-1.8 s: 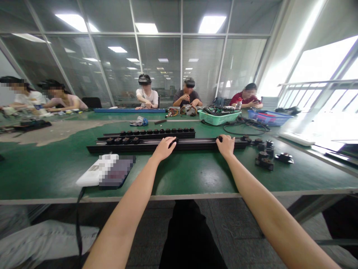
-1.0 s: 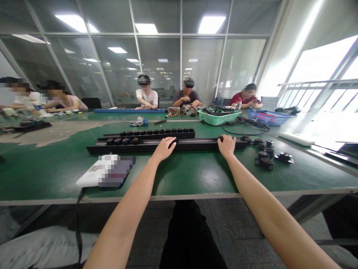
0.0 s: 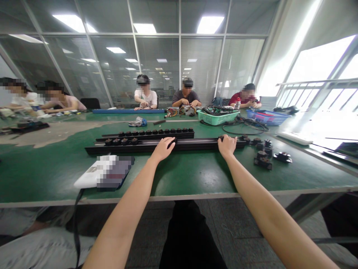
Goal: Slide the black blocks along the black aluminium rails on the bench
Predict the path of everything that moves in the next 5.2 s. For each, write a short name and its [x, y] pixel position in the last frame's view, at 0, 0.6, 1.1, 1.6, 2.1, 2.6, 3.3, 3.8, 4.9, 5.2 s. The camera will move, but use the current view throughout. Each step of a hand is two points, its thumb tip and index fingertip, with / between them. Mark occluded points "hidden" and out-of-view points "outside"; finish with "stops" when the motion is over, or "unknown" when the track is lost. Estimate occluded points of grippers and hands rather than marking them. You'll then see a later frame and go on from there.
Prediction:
black slider block: [222, 139] [223, 139] [223, 139] [225, 139] [226, 139] [227, 139] [228, 139] [228, 139] [231, 139] [232, 138]
right hand: [220, 139]/[221, 139] [220, 139]/[220, 139] [222, 139]/[222, 139] [223, 139]/[223, 138] [225, 139]/[224, 138] [225, 139]/[226, 139] [226, 139]/[225, 135] [227, 139]/[224, 137] [225, 138]/[227, 139] [226, 138]/[228, 140]

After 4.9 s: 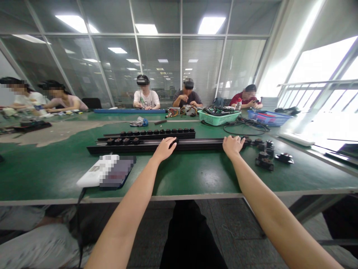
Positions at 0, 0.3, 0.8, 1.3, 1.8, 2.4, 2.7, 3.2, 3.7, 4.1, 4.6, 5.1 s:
black slider block: [232, 139] [234, 139] [235, 139] [236, 140] [236, 141] [237, 141] [238, 140] [239, 140] [240, 140] [241, 140] stops
right hand: [226, 138]/[229, 139] [228, 138]/[230, 140] [229, 139]/[228, 138] [231, 139]/[229, 137] [230, 140]/[230, 141] [232, 139]/[232, 141] [234, 139]/[232, 141] [235, 139]/[233, 142] [237, 139]/[237, 142] [238, 140]/[239, 142] stops

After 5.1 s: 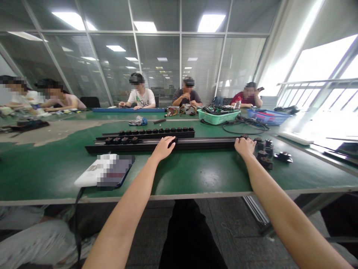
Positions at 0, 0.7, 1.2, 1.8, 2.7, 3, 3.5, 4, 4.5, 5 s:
black slider block: [175, 139] [175, 139] [175, 139] [175, 139] [175, 139] [181, 139] [182, 139] [184, 140] stops
black slider block: [134, 138] [134, 138] [134, 138] [149, 139] [165, 139] [172, 139] [174, 140] stops
left hand: [174, 143]/[177, 138] [174, 143]/[176, 138] [152, 137]/[149, 132] [158, 140]/[157, 134] [166, 140]/[169, 136] [174, 143]/[176, 137] [176, 145]/[180, 138] stops
right hand: [238, 140]/[240, 142] [244, 139]/[253, 141] [226, 137]/[228, 135] [220, 139]/[222, 134] [206, 143]/[207, 138] [184, 144]/[186, 135] [185, 142]/[182, 137] [190, 142]/[184, 137] [191, 142]/[186, 137] [193, 141]/[190, 136]

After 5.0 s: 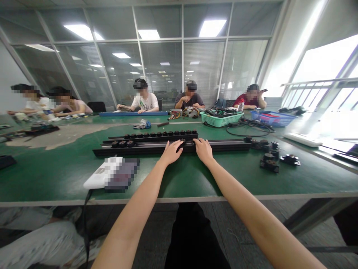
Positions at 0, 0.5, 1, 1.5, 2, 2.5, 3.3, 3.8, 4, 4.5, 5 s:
black slider block: [191, 143] [191, 143] [192, 143] [194, 142] [195, 142] [195, 142] [196, 142] [197, 142] stops
right hand: [197, 144]/[194, 139] [197, 145]/[194, 139] [202, 145]/[196, 139] [204, 146]/[196, 139] [202, 144]/[196, 139] [202, 144]/[197, 139] [200, 142]/[197, 139] [202, 142]/[199, 140] [201, 141]/[199, 140] [202, 144]/[199, 139] [205, 144]/[199, 139]

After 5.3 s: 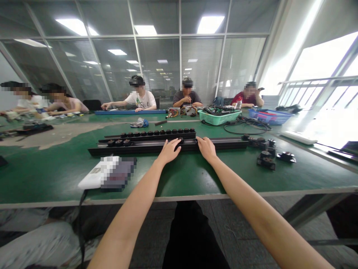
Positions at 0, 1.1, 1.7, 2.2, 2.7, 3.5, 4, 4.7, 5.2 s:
black slider block: [197, 140] [199, 140] [201, 141] [202, 141] [204, 140] [205, 141] [206, 141] [208, 140] [209, 140]
right hand: [200, 141]/[196, 137] [203, 140]/[200, 137] [204, 140]/[201, 137] [205, 140]/[202, 137] [206, 140]/[203, 137] [206, 140]/[204, 137] [208, 140]/[205, 137] stops

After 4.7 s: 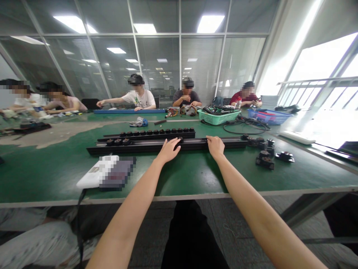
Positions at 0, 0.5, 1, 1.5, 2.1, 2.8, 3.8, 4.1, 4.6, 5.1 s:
black slider block: [208, 140] [208, 139] [209, 140] [210, 139] [211, 139] [211, 140] [214, 140] stops

